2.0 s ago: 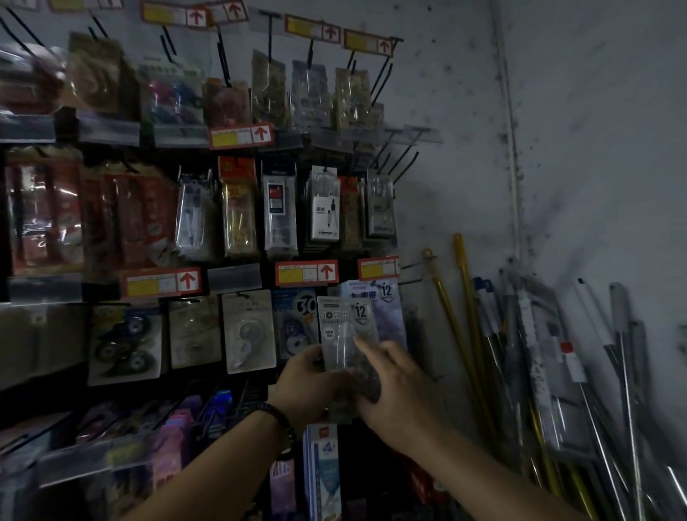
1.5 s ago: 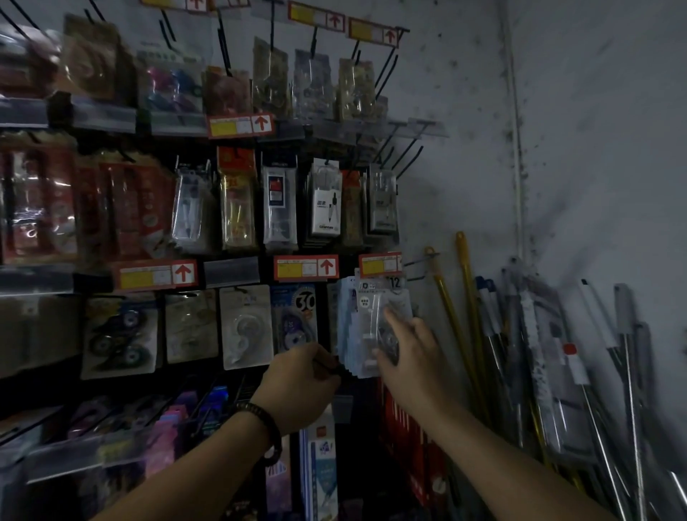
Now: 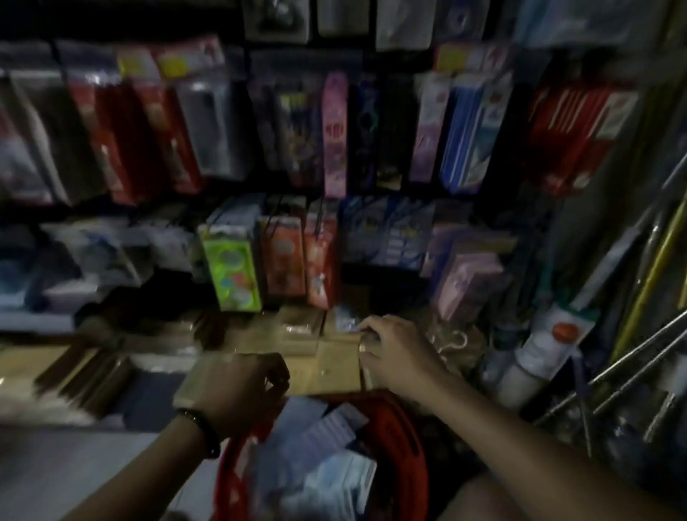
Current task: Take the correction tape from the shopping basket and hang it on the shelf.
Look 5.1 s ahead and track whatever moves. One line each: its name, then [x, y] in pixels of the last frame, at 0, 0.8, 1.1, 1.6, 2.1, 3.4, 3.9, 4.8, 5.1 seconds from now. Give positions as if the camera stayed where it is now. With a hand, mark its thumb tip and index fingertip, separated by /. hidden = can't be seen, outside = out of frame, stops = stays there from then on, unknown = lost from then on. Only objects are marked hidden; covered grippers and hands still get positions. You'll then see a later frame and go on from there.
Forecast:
blue 30 m correction tape pack: [343, 475] [343, 475] [343, 475] [343, 475] [327, 477] [350, 278] [479, 73] outside outside
blue 30 m correction tape pack: [327, 507] [319, 504] [320, 500] [326, 485] [317, 464] [305, 279] [371, 94] outside outside
left hand: [290, 377]/[286, 381] [294, 496]/[292, 492] [297, 492]/[297, 489] [302, 498]/[300, 491] [304, 504]/[307, 452] [339, 293]/[339, 270] [363, 149]/[360, 132] outside outside
right hand: [360, 356]/[355, 333] [341, 513]/[347, 498] [343, 506]/[352, 506] [352, 489]/[358, 485] [338, 465]/[338, 462] [347, 317]/[372, 247] [443, 153]/[473, 82] outside outside

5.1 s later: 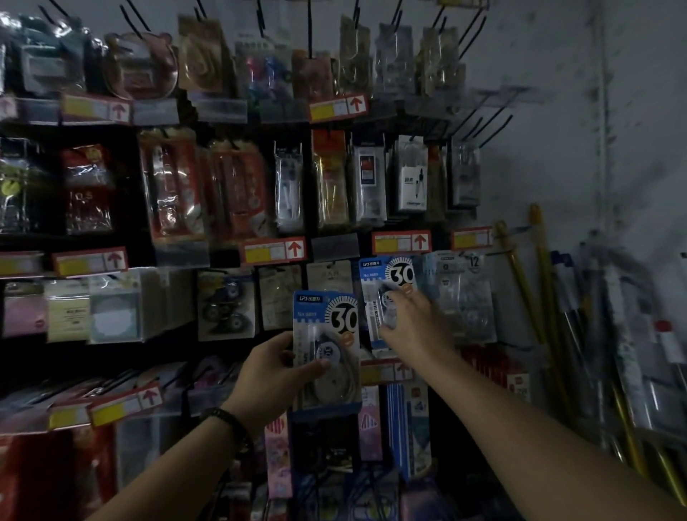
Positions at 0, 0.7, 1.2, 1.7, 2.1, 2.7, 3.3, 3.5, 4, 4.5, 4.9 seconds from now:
blue 30 m correction tape pack: [390, 303] [378, 289] [378, 289] hidden hidden hidden hidden hidden hidden hidden hidden
blue 30 m correction tape pack: [326, 352] [354, 336] [394, 303] [388, 301] [386, 283] stops
left hand: [327, 360]/[323, 338] [353, 335]/[355, 328] [333, 354]/[337, 348] [330, 365]/[334, 367] [296, 458]/[305, 457] outside outside outside outside outside outside
right hand: [382, 326]/[391, 291] [352, 373]/[368, 319] [380, 331]/[399, 287] [384, 328]/[395, 290] [380, 353]/[387, 332] outside outside outside outside outside outside

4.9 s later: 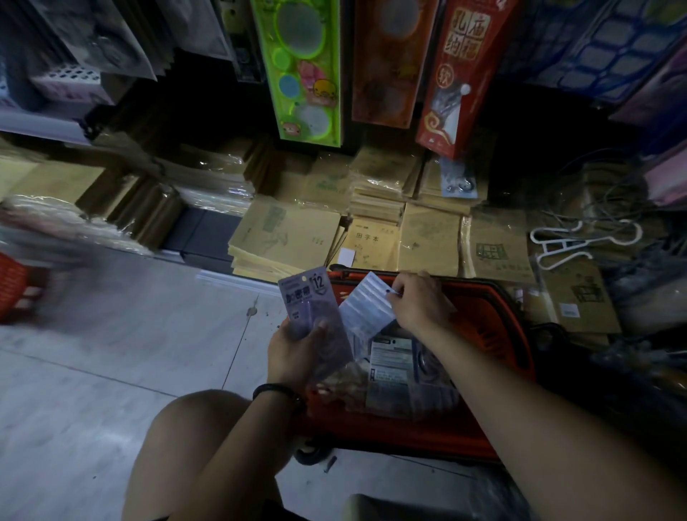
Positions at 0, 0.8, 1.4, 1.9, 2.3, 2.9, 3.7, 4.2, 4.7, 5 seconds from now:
purple 12 m correction tape pack: [316, 320] [365, 335] [451, 226] hidden hidden hidden hidden hidden hidden hidden
light blue 12 m correction tape pack: [367, 307] [395, 339] [579, 238] hidden hidden hidden hidden hidden hidden hidden
left hand: [324, 320]/[320, 322] [389, 367]/[385, 340] [501, 281]/[495, 242] unknown
right hand: [391, 290]/[395, 294] [387, 279]/[385, 299] [510, 343]/[612, 168] unknown

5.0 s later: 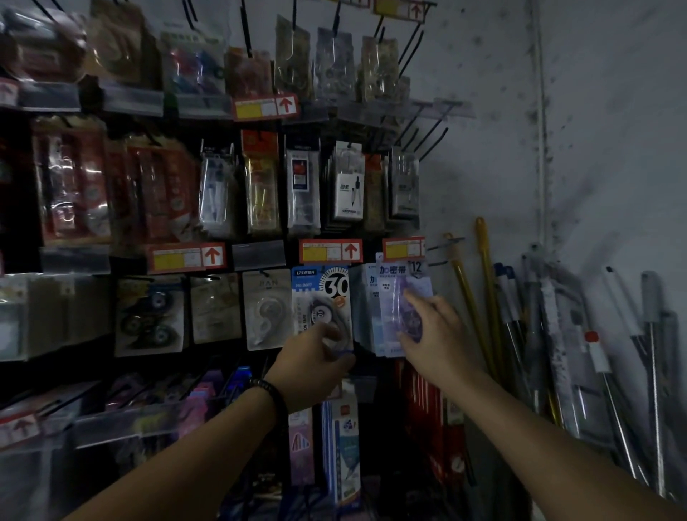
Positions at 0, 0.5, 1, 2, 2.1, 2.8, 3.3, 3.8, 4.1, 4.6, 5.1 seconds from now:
left hand: [352, 352]/[341, 334] [350, 366]/[344, 349] [306, 436]/[300, 408] outside outside outside outside outside outside outside outside
right hand: [396, 330]/[409, 280] [393, 332]/[399, 287] [376, 379]/[377, 354] outside outside outside outside outside outside outside outside

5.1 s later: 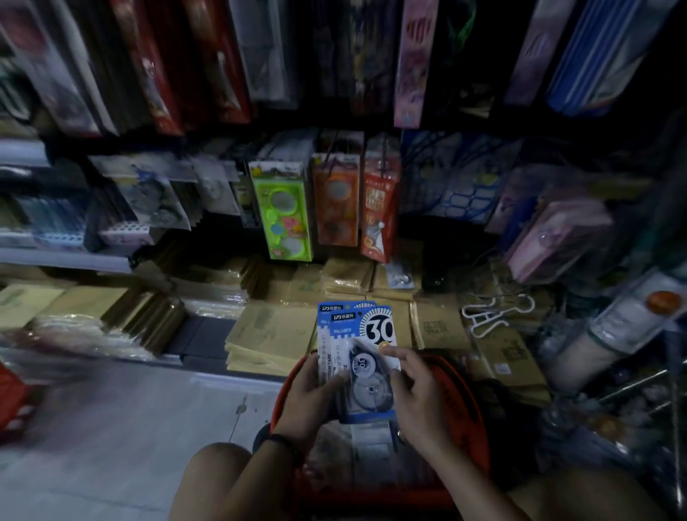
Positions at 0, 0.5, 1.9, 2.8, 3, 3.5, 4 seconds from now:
blue 30 m correction tape pack: [335, 349] [356, 203] outside outside outside outside outside
blue 30 m correction tape pack: [364, 363] [426, 213] outside hidden hidden hidden hidden
left hand: [345, 377]/[342, 357] [387, 242]/[376, 218] outside outside outside outside outside
right hand: [394, 370]/[380, 353] [402, 279]/[430, 190] outside outside outside outside outside

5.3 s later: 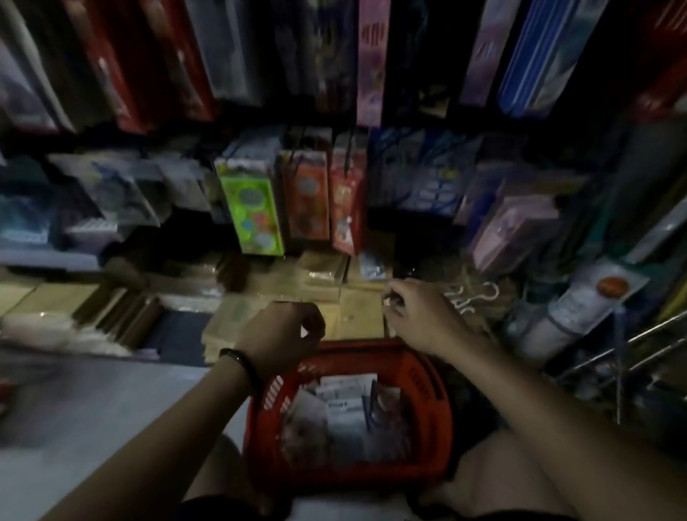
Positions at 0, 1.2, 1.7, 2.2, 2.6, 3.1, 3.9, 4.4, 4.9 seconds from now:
blue 30 m correction tape pack: [347, 426] [347, 426] [348, 422] [316, 388] [305, 322] [376, 117] outside outside outside
blue 30 m correction tape pack: [384, 414] hidden [367, 396] [337, 387] [345, 333] [484, 86] outside outside outside

